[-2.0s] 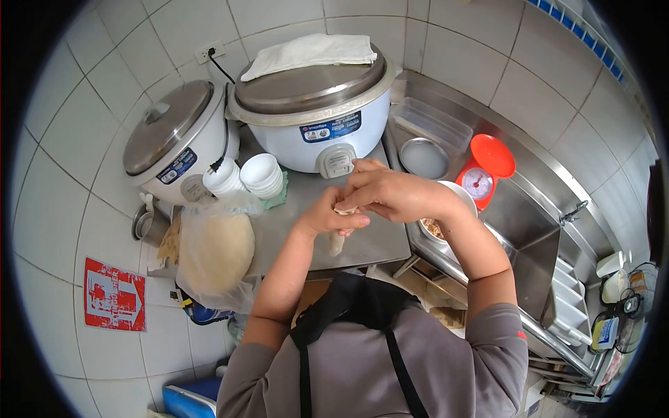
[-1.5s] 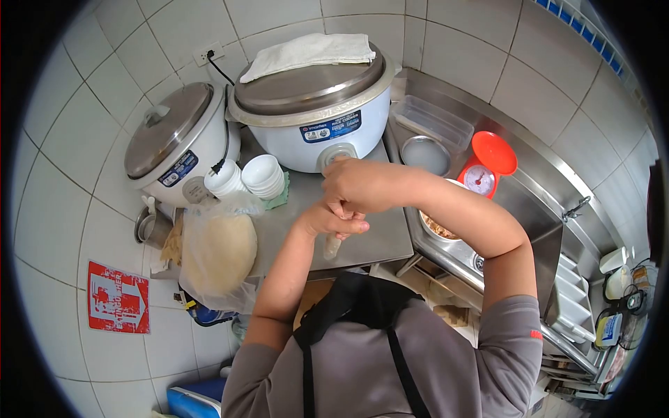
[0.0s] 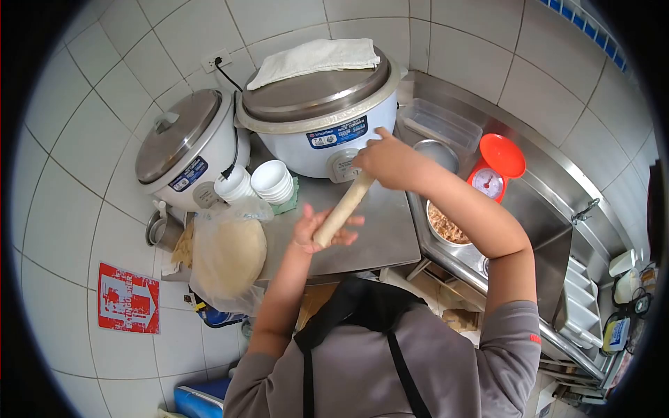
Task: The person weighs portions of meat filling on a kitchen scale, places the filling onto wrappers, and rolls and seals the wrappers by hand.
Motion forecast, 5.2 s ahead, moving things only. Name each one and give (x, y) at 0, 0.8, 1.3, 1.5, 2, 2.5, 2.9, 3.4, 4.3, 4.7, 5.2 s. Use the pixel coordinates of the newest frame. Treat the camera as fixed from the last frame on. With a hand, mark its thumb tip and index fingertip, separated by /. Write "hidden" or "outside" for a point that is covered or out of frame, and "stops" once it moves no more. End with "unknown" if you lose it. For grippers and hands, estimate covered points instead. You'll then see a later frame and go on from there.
rolled spring roll: (344, 208) (332, 212) (328, 252) (326, 249) (324, 241) (308, 212) (317, 211) (325, 210) (367, 222) (364, 224) (364, 229)
left hand: (302, 203)/(351, 204) (354, 199)/(350, 193) (364, 242)/(359, 238) (355, 239)/(345, 237) (358, 223)/(355, 217) (320, 174)/(304, 168) (306, 182)/(298, 177) (284, 183)/(296, 170) (347, 235)/(338, 218) (338, 238)/(332, 226) (342, 244)/(328, 219)
right hand: (379, 175)/(363, 169) (344, 214)/(334, 200) (352, 230)/(331, 232) (351, 228)/(332, 233) (334, 217)/(326, 210) (310, 202)/(308, 193) (299, 202)/(303, 195) (343, 236)/(342, 222) (447, 177)/(447, 176) (415, 193)/(410, 186) (361, 235)/(366, 223)

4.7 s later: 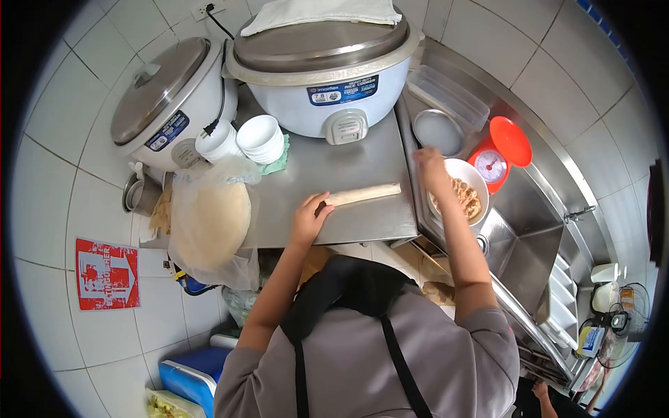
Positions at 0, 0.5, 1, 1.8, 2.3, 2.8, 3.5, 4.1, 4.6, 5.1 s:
rolled spring roll: (363, 194) (362, 199) (364, 197) (361, 179) (377, 184) (452, 94) (429, 98) stops
left hand: (332, 207)/(326, 193) (336, 214)/(323, 185) (335, 213)/(315, 181) (349, 191)/(337, 167) (348, 183)/(336, 152) (366, 213)/(352, 191) (364, 215)/(353, 196) (358, 205)/(355, 197) unknown
right hand: (418, 165)/(413, 157) (357, 205)/(363, 191) (345, 231)/(345, 201) (367, 190)/(372, 163) (375, 192)/(373, 190) (449, 93)/(444, 94) (428, 97)/(427, 92) (434, 120)/(436, 114) unknown

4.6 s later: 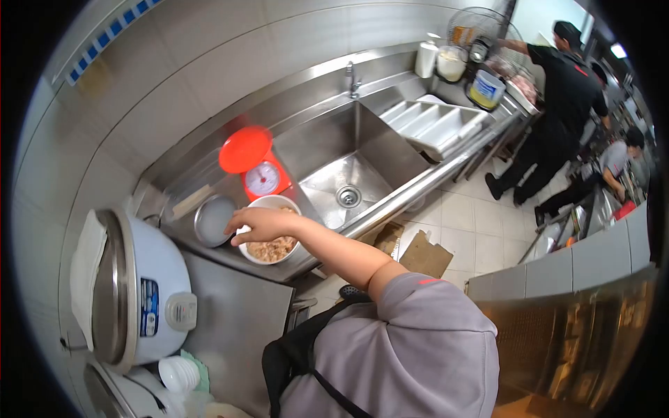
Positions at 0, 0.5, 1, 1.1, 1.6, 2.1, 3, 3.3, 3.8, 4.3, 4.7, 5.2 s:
round spring roll wrapper: hidden hidden hidden hidden outside (205, 391) (250, 317) (244, 321) outside outside (223, 341) (242, 327)

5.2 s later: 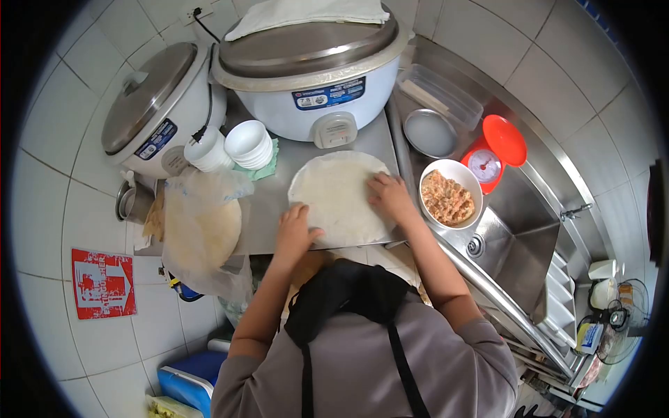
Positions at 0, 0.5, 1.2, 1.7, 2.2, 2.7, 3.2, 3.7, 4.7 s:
portion of meat filling: hidden hidden (428, 184) (510, 135) (505, 142) stops
left hand: (322, 231)/(309, 209) (313, 223)/(303, 210) (311, 225)/(304, 214) (311, 224)/(304, 213) (310, 224)/(304, 212) (312, 224)/(306, 213) (310, 224)/(306, 214) stops
right hand: (374, 200)/(371, 184) (420, 201)/(437, 183) (418, 194)/(428, 183) (504, 136)/(505, 136) (509, 130)/(508, 121) (433, 185)/(435, 179) (426, 186)/(427, 182) (510, 132)/(509, 134) (487, 138)/(483, 134)

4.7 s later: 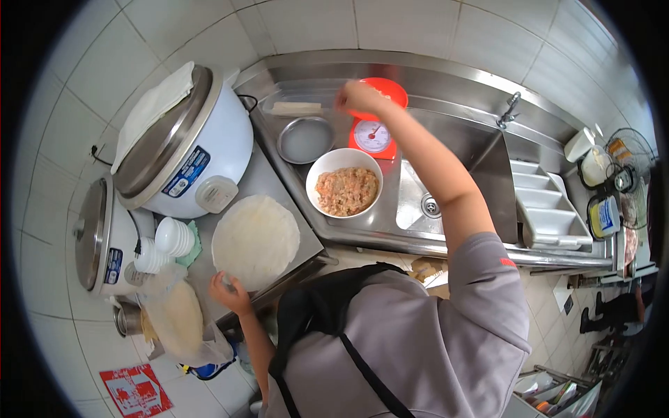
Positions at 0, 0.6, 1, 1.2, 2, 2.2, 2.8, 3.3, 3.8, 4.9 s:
portion of meat filling: (374, 100) (374, 100) (374, 100) (374, 100) (374, 100) (374, 100) (373, 104) (355, 101) (239, 248) (242, 244)
left hand: (231, 279)/(223, 273) (231, 279)/(222, 273) (232, 279)/(224, 273) (232, 280)/(224, 274) (231, 279)/(224, 274) (231, 278)/(223, 272) (232, 279)/(223, 274) (212, 290)/(203, 286) (224, 264)/(219, 258) (250, 256)/(241, 243)
right hand: (345, 110)/(340, 109) (333, 182)/(329, 173) (345, 177)/(338, 172) (354, 176)/(335, 166) (373, 87)/(370, 81) (369, 77)/(370, 76) (366, 109)/(366, 107) (352, 98)/(345, 93) (249, 247)/(236, 245) (256, 246)/(249, 237)

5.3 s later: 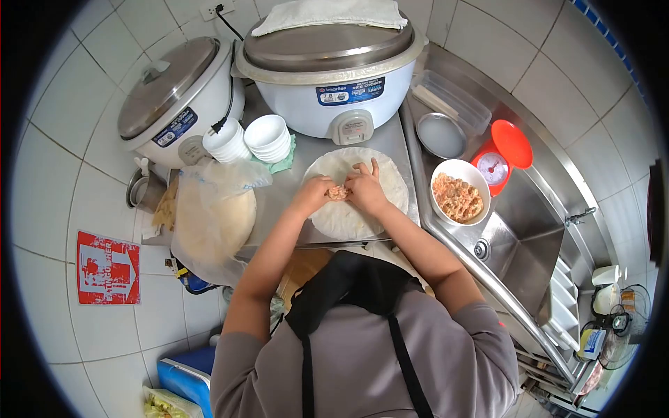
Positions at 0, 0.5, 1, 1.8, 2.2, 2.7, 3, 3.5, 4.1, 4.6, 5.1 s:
portion of meat filling: (338, 192) (326, 196) (330, 197) (365, 190) (372, 189) (375, 189) (378, 189) (359, 193) (340, 196) (351, 194) (352, 194)
left hand: (337, 203)/(335, 189) (323, 204)/(322, 190) (332, 201)/(328, 189) (368, 196)/(365, 188) (381, 196)/(377, 183) (383, 193)/(380, 172) (379, 202)/(379, 181) (359, 200)/(360, 184) (329, 206)/(329, 190) (330, 206)/(328, 189) (326, 208)/(322, 187)
right hand: (346, 199)/(347, 191) (331, 197)/(334, 190) (339, 199)/(343, 194) (370, 201)/(367, 181) (381, 200)/(379, 183) (392, 195)/(390, 182) (391, 197)/(388, 181) (367, 195)/(366, 185) (344, 204)/(344, 190) (373, 199)/(373, 186) (386, 200)/(387, 183)

